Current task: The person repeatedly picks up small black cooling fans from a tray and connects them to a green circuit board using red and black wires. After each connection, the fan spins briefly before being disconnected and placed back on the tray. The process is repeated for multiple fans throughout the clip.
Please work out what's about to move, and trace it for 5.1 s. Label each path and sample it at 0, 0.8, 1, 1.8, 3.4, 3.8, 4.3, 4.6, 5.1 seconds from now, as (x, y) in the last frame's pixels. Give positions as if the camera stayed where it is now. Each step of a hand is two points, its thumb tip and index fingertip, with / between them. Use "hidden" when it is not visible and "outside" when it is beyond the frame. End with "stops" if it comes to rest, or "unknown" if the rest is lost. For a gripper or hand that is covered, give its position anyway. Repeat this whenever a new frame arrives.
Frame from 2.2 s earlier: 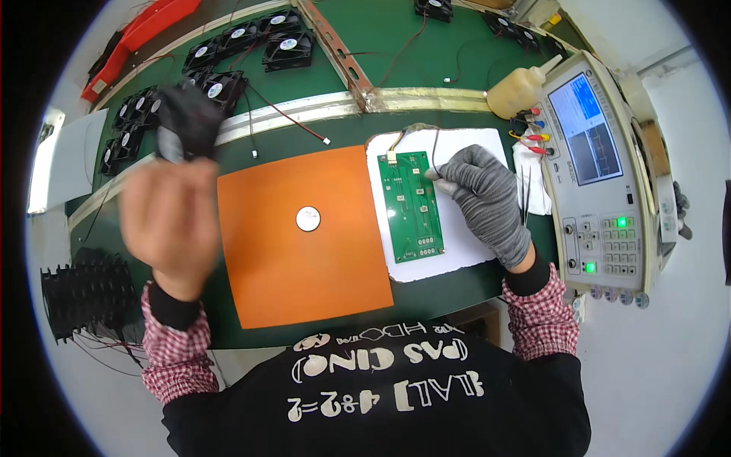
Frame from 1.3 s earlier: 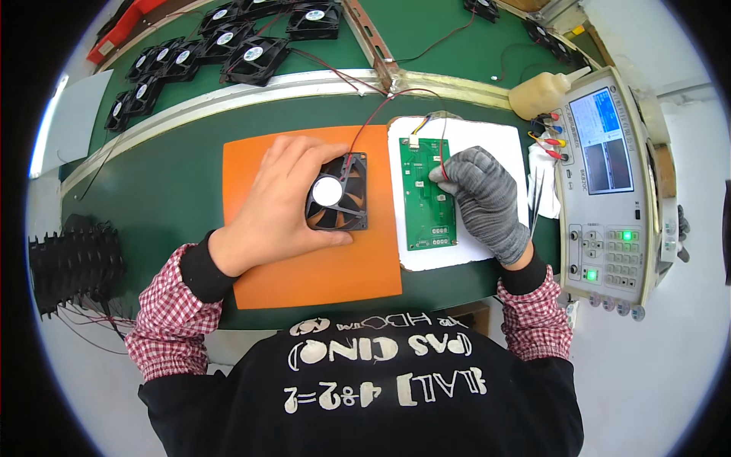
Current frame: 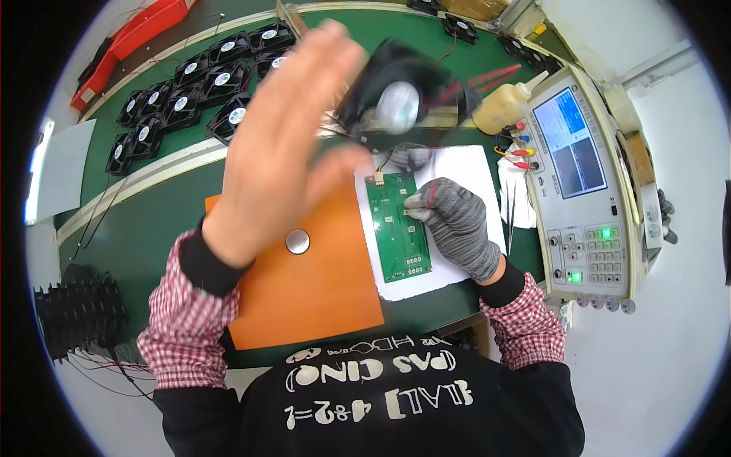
black cooling fan with wires: (400, 103) (445, 28) (445, 28) hidden hidden hidden hidden hidden hidden
black cooling fan with wires: (232, 119) (237, 234) (251, 231) (298, 260) (413, 29) stops
black cooling fan with wires: (272, 65) (272, 65) (272, 65) (272, 65) (413, 332) (219, 201) (300, 270) (309, 419) (226, 442)
left hand: (351, 153)/(337, 65) (213, 243)/(248, 210) (231, 226)/(256, 187) (315, 292)/(315, 205) (324, 308)/(326, 309) (207, 243)/(209, 231) (304, 303)/(310, 217) (320, 411)/(288, 358) (110, 369)/outside
right hand: (413, 211)/(417, 204) (432, 226)/(416, 211) (413, 218)/(408, 209) (404, 220)/(414, 207) (391, 266)/(384, 228) (425, 217)/(421, 205) (402, 221)/(408, 209) stops

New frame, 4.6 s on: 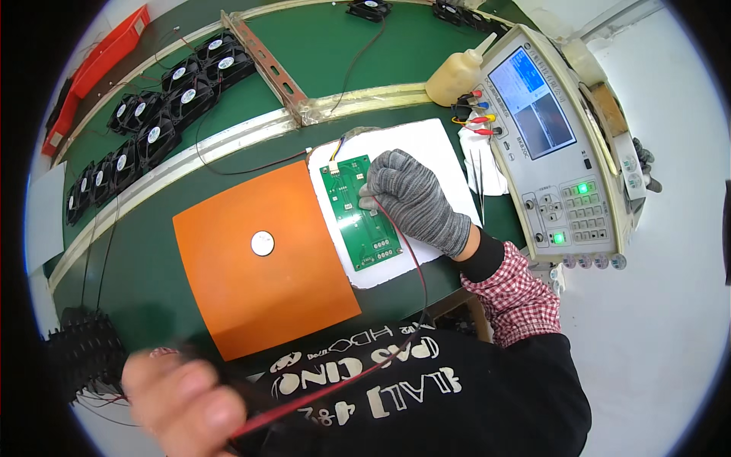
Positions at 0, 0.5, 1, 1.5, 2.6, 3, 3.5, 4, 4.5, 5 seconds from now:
black cooling fan with wires: (234, 406) (158, 424) (305, 65) (335, 9) stops
black cooling fan with wires: (230, 67) (230, 67) (230, 67) (314, 214) (268, 259) (203, 373) (262, 339) (270, 102) hidden hidden
black cooling fan with wires: (191, 101) (191, 101) (191, 101) (191, 101) (191, 101) (191, 101) (191, 101) (191, 101) (113, 190) (266, 247)
left hand: (287, 408)/(231, 351) (84, 371)/(277, 452) (281, 106)/(273, 43) (311, 244)/(311, 244) (289, 286)/(266, 218) (197, 414)/(196, 313) (272, 387)/(239, 263) (282, 133)/(270, 79) (144, 207)/(102, 150) (289, 282)/(270, 201)
right hand: (359, 211)/(364, 197) (360, 210)/(365, 199) (361, 202)/(370, 186) (340, 299)/(322, 258) (362, 211)/(362, 197) (362, 212)/(364, 198) (360, 209)/(362, 196) (376, 196)/(379, 161) (382, 186)/(371, 175) (363, 209)/(370, 198)

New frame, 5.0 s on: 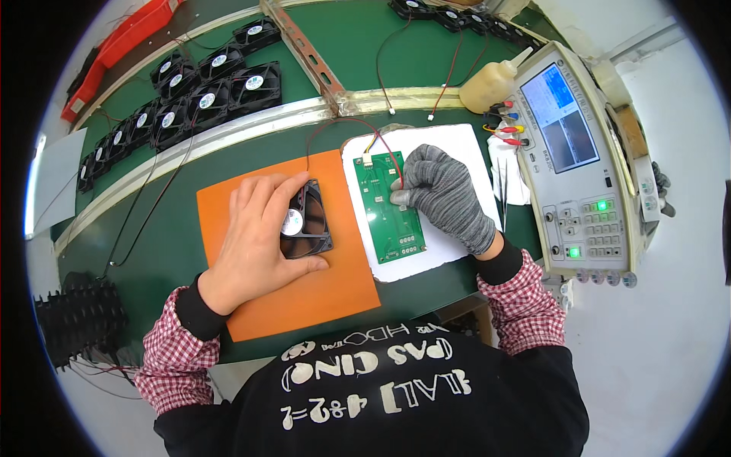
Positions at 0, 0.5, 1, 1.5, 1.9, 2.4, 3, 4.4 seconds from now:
black cooling fan with wires: (297, 222) (178, 408) (319, 245) (336, 138) hidden hidden hidden hidden
black cooling fan with wires: (256, 88) (256, 88) (256, 88) (214, 142) (194, 177) (288, 233) (267, 419) (419, 27)
black cooling fan with wires: (209, 104) (209, 104) (209, 104) (209, 104) (209, 104) (209, 104) (209, 104) (91, 139)
left hand: (312, 262)/(307, 177) (125, 352)/(251, 405) (331, 260)/(306, 139) (323, 173)/(363, 112) (193, 202)/(226, 166) (273, 245)/(276, 171) (187, 426)/(204, 381) (122, 123)/(77, 114)
right hand: (395, 200)/(403, 190) (391, 203)/(397, 192) (392, 201)/(401, 192) (401, 185)/(410, 130) (411, 204)/(403, 189) (396, 198)/(399, 185) (389, 202)/(395, 190) (410, 329)/(409, 323)

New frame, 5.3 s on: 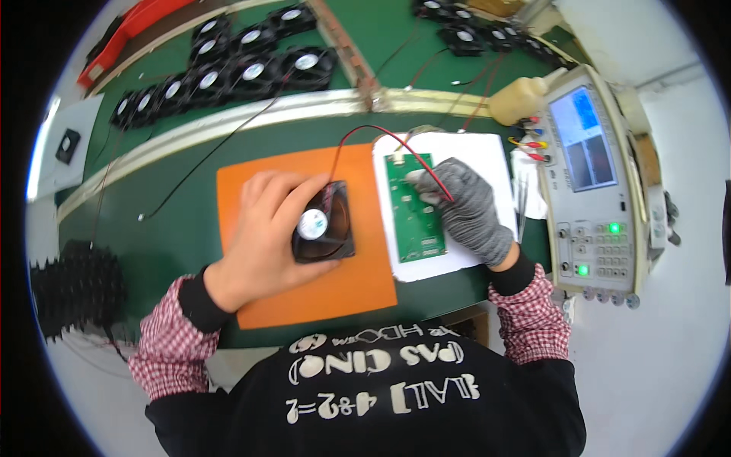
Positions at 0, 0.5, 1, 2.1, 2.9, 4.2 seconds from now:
black cooling fan with wires: (318, 223) (161, 340) (423, 51) hidden hidden hidden
black cooling fan with wires: (307, 67) (307, 67) (307, 67) (316, 216) (333, 293) hidden
black cooling fan with wires: (254, 74) (254, 74) (254, 74) (254, 74) (254, 74) (308, 69)
left hand: (332, 262)/(327, 173) (201, 362)/(264, 364) (368, 109)/(376, 16) (313, 218)/(306, 172) (324, 291)/(306, 239) (296, 89)/(307, 36)
right hand: (431, 195)/(415, 178) (421, 198)/(420, 191) (432, 189)/(433, 182) (431, 192)/(424, 169) (417, 198)/(410, 179) (439, 181)/(446, 158)

